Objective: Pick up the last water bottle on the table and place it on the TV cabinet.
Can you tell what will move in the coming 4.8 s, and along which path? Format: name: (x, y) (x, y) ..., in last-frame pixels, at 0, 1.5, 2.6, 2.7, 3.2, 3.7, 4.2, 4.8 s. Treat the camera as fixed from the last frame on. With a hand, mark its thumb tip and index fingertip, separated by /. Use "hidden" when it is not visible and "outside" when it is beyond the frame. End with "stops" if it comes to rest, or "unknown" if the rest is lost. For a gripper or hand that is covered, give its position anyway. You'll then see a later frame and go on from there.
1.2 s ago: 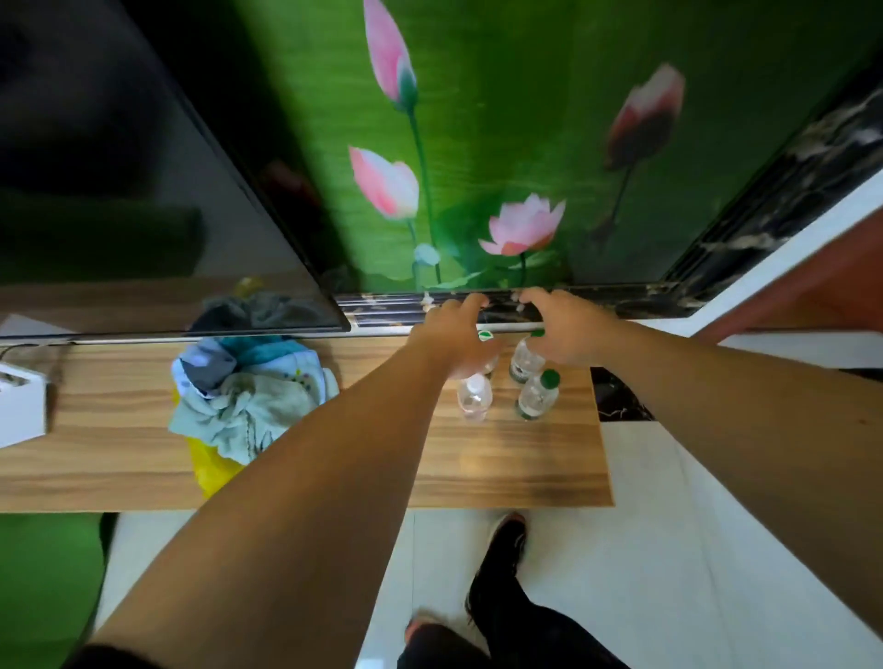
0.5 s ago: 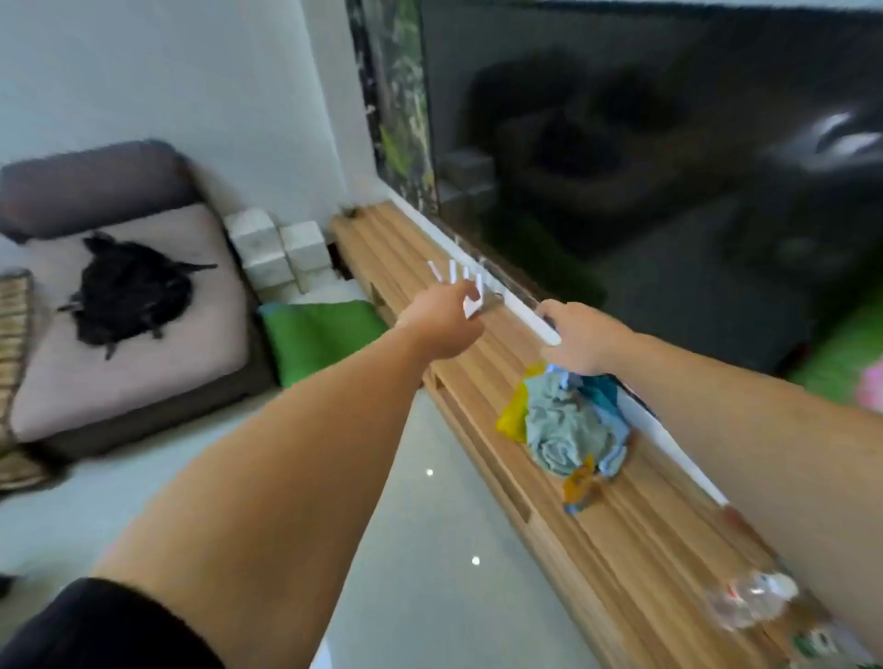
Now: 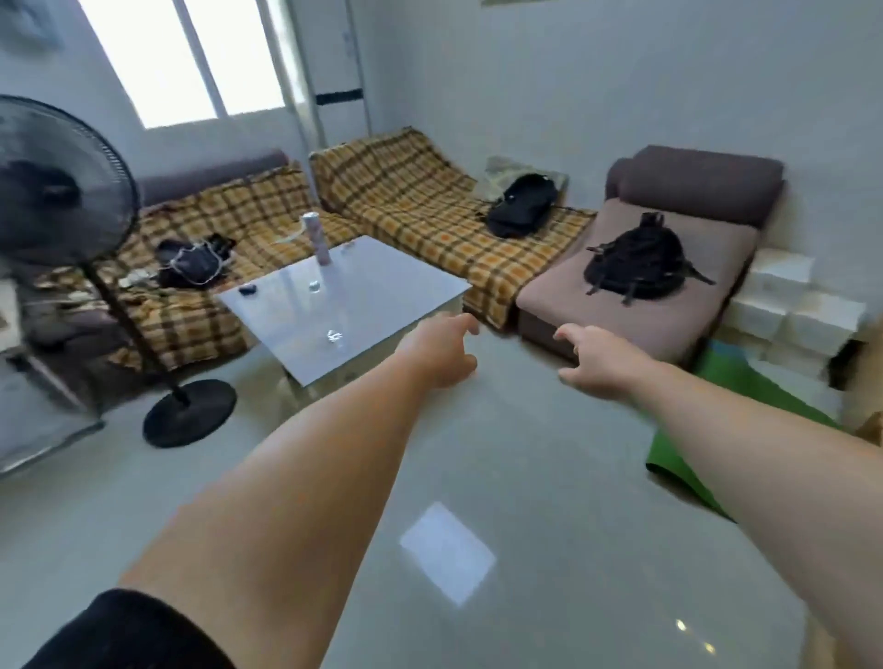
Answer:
clear water bottle with white cap: (333, 321) (333, 321) (333, 321) (333, 321) (327, 325) (341, 319) (349, 369) outside
left hand: (471, 357)/(475, 328) (133, 317)/(145, 305) (262, 264)/(269, 262) (268, 265)/(274, 263) (284, 275)/(290, 276) (292, 266)/(302, 264) (314, 288)/(323, 294) (223, 493)/(233, 511)
right hand: (556, 373)/(555, 336) (227, 301)/(235, 285) (301, 271)/(308, 270) (305, 274)/(310, 272) (315, 289)/(316, 290) (325, 285)/(330, 283) (326, 322)/(336, 322) (120, 635)/(103, 629)

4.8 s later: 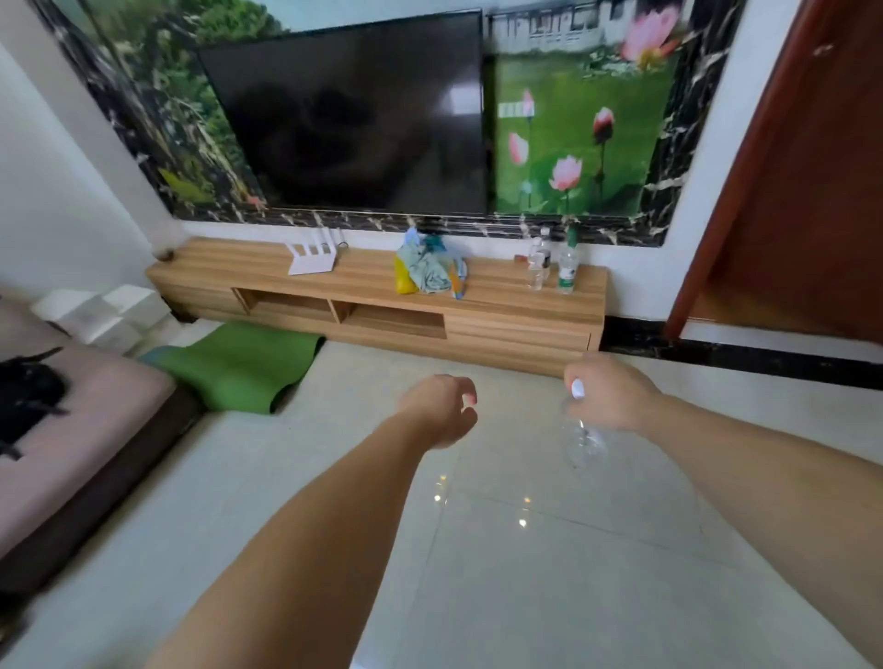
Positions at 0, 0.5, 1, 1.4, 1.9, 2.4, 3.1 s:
clear water bottle with white cap: (581, 433) (625, 381) (559, 278) (571, 264) (590, 240) (595, 227) (589, 267)
left hand: (468, 406)/(473, 401) (538, 315)/(524, 310) (496, 247)/(488, 249) (511, 223)/(504, 225) (535, 204)/(530, 208) (549, 191)/(545, 198) (549, 227)/(544, 233)
right hand: (572, 404)/(576, 397) (621, 335)/(626, 328) (558, 246)/(563, 241) (563, 229)/(568, 222) (585, 210)/(588, 205) (594, 199)/(594, 194) (592, 243)/(591, 242)

